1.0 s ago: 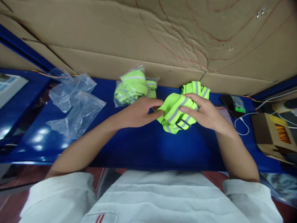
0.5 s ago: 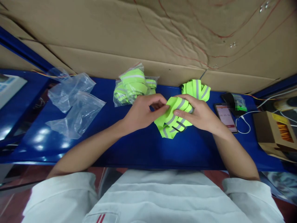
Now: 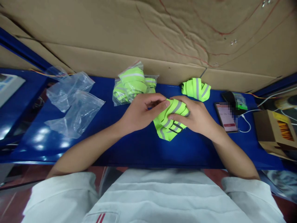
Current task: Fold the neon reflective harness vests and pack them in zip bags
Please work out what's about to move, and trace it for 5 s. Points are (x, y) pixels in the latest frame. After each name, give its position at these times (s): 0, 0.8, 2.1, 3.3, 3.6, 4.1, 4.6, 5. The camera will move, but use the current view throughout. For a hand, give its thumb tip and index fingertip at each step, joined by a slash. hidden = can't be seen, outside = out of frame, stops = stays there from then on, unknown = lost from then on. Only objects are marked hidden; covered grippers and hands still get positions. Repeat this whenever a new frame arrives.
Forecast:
neon reflective harness vest with black buckle: (171, 119) (174, 119) (178, 123) (177, 117) (179, 120) (180, 115) (174, 117) (170, 114)
left hand: (171, 104)/(167, 111) (171, 112)/(168, 109) (167, 119)/(161, 127) (184, 142)/(185, 126) (184, 137)/(183, 124) (180, 129)/(174, 133) (176, 131)/(169, 130) (177, 128)/(173, 127)
right hand: (168, 118)/(170, 101) (172, 110)/(172, 103) (170, 117)/(175, 108) (171, 110)/(175, 100) (173, 109)/(177, 99) (176, 105)/(182, 99) (178, 99)/(177, 92) (163, 122)/(169, 95)

